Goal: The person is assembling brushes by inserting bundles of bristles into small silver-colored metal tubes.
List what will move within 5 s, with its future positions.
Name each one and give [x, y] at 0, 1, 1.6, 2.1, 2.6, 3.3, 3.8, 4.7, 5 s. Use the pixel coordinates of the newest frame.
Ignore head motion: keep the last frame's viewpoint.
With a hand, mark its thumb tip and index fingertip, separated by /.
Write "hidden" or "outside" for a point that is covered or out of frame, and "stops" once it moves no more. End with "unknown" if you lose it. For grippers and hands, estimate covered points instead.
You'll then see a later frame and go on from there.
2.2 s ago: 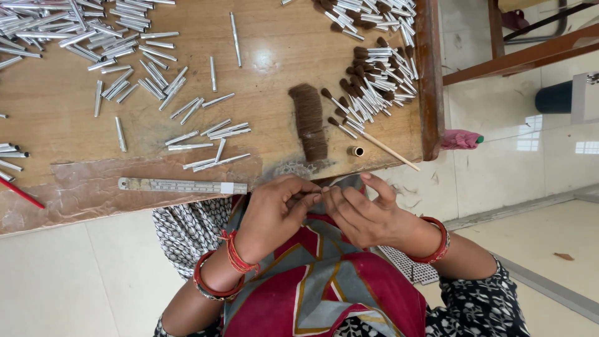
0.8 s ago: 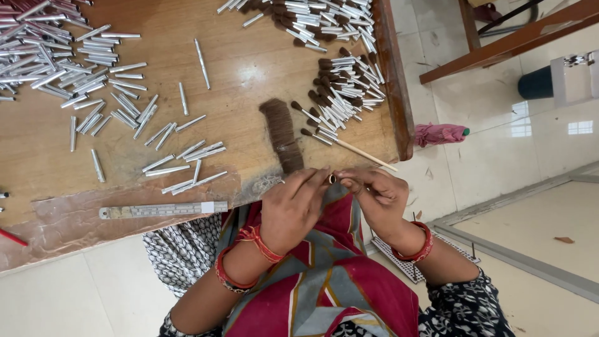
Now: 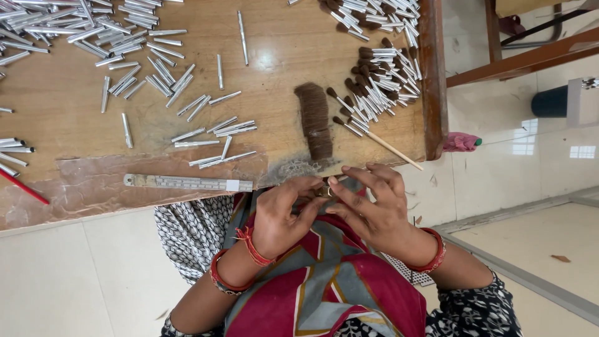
small brass cup: [328, 191] [316, 182] [316, 185] [314, 181] [311, 178] stops
tuft of brown bristles: [328, 190] [316, 182] [316, 185] [314, 181] [311, 179] [320, 205] [321, 205] [318, 217] [320, 215]
left hand: [318, 199]/[314, 182] [314, 196]/[303, 179] [318, 194]/[304, 177] [312, 189]/[306, 176] [304, 188]/[303, 177] [312, 212]/[320, 210] [305, 210]/[309, 211] [287, 205]/[288, 204] [230, 151]/[220, 147]
right hand: [329, 209]/[331, 183] [326, 191]/[316, 170] [323, 192]/[314, 172] [322, 189]/[314, 170] [316, 188]/[310, 172] [333, 210]/[328, 202] [346, 203]/[340, 198] [332, 217]/[323, 211] [331, 217]/[322, 210]

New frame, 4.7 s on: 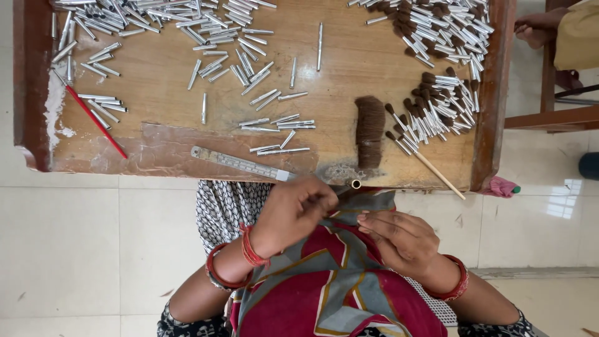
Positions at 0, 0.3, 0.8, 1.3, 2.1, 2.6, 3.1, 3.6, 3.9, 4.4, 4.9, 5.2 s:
tuft of brown bristles: [358, 221] [361, 219] [364, 216] [362, 219] [359, 214] [363, 215] [366, 209] [363, 211] [349, 191] hidden hidden hidden
silver metal tube: [287, 139] [290, 139] [353, 216] [352, 220] [349, 211] [352, 212] [350, 206] [349, 203] [333, 185] [339, 174] [348, 181] [344, 172]
thin wooden stick: [437, 173] [437, 173] [437, 173] [437, 173] [437, 173] [437, 173] [437, 173] [437, 173] [428, 165] [386, 203] [388, 205] [417, 181]
left hand: [331, 204]/[332, 202] [289, 142]/[282, 137] [345, 209]/[348, 206] [347, 211]/[346, 209] [340, 206]/[339, 200] [344, 211]/[343, 201] [341, 207]/[340, 201] [349, 211]/[349, 197] [335, 190]/[335, 181] [339, 175]/[340, 170] [347, 188]/[346, 178] [341, 180]/[342, 167]
right hand: [371, 224]/[366, 216] [370, 224]/[365, 215] [372, 225]/[374, 217] [366, 225]/[370, 216] [368, 225]/[362, 205] [365, 226]/[366, 207] [365, 227]/[378, 203] [361, 214]/[367, 203] [428, 177]/[438, 161] [391, 213]/[385, 199] [391, 211]/[384, 199] [414, 187]/[410, 177]

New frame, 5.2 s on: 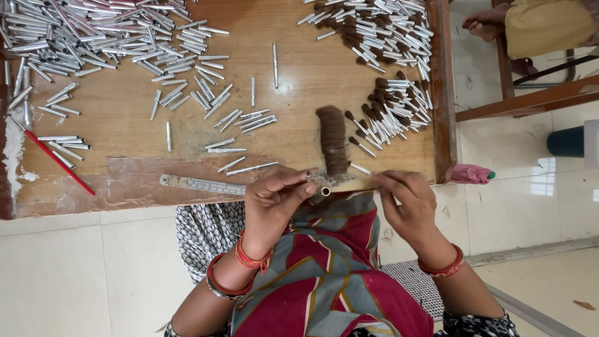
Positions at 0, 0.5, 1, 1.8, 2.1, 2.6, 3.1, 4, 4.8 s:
tuft of brown bristles: hidden hidden hidden hidden hidden [319, 201] hidden hidden [278, 210]
silver metal tube: [312, 180] [333, 200] [336, 206] [331, 206] [334, 202] [316, 208] [326, 214] [327, 220] [292, 210]
thin wooden stick: [384, 179] [396, 167] stops
left hand: [309, 188]/[308, 175] [334, 209]/[330, 201] [336, 211]/[335, 205] [334, 227]/[332, 230] [334, 243]/[325, 231] [314, 216]/[315, 203] [328, 224]/[324, 218] [327, 231]/[324, 222] [257, 209]/[244, 193]
right hand: [382, 185]/[376, 176] [338, 206]/[338, 193] [341, 203]/[346, 199] [337, 213]/[338, 208] [345, 213]/[347, 197] [336, 211]/[339, 202] [331, 211]/[331, 210] [331, 215]/[332, 212] [299, 219]/[291, 208]

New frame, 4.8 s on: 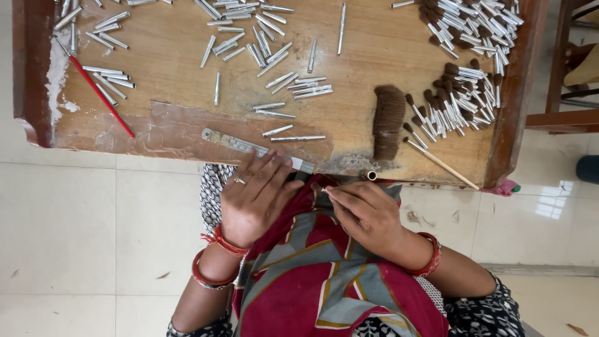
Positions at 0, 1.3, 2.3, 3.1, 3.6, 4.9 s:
tuft of brown bristles: [316, 187] [329, 182] [423, 136] stops
silver metal tube: [327, 190] [339, 185] [436, 143] stops
steel ruler: [257, 150] [260, 154] [281, 144] stops
left hand: [296, 182]/[288, 163] [295, 182]/[292, 164] [383, 161]/[411, 97] [380, 166]/[406, 97] [377, 164]/[406, 95] [365, 181]/[366, 169]
right hand: [335, 200]/[332, 188] [343, 198]/[339, 183] [401, 185]/[393, 168] [392, 181]/[390, 174] [391, 183]/[387, 172] [387, 190]/[389, 177]

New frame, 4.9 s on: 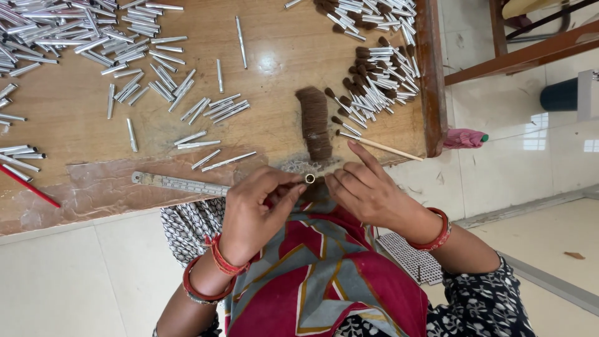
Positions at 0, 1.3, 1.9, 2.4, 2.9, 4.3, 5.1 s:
tuft of brown bristles: [321, 180] [323, 171] [314, 191] [317, 207] [321, 179] [313, 178] [315, 175]
left hand: [299, 189]/[296, 178] [325, 150]/[318, 143] [312, 207]/[306, 185] [316, 210]/[314, 208] [306, 191]/[295, 176] [307, 191]/[295, 156] [316, 188]/[301, 173]
right hand: [333, 187]/[329, 175] [335, 179]/[328, 166] [339, 197]/[328, 184] [322, 223]/[319, 201] [332, 187]/[331, 180] [319, 186]/[315, 169] [327, 185]/[316, 166]

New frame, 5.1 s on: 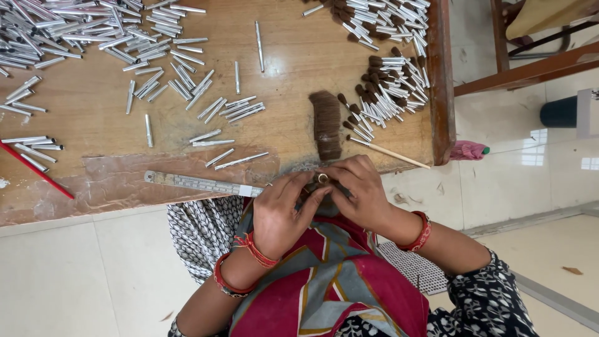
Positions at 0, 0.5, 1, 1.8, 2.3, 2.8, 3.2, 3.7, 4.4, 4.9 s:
tuft of brown bristles: [322, 178] [321, 175] [320, 174] [325, 204] [324, 203] [317, 212] [332, 206] [333, 204] [334, 207] [330, 210]
silver metal tube: hidden hidden hidden hidden hidden hidden hidden [237, 97] [320, 209] [321, 211]
left hand: [323, 190]/[310, 174] [318, 184]/[312, 170] [314, 184]/[311, 170] [318, 208]/[325, 208] [308, 206]/[311, 206] [316, 214]/[319, 215] [282, 178]/[284, 173] [242, 121]/[233, 115] [305, 205]/[308, 199] [307, 203]/[305, 203]
right hand: [332, 188]/[323, 168] [328, 183]/[322, 166] [323, 184]/[318, 165] [338, 210]/[333, 201] [342, 202]/[336, 194] [329, 221]/[321, 209] [344, 208]/[336, 200] [346, 206]/[339, 199] [343, 210]/[340, 201] [336, 215]/[335, 206]

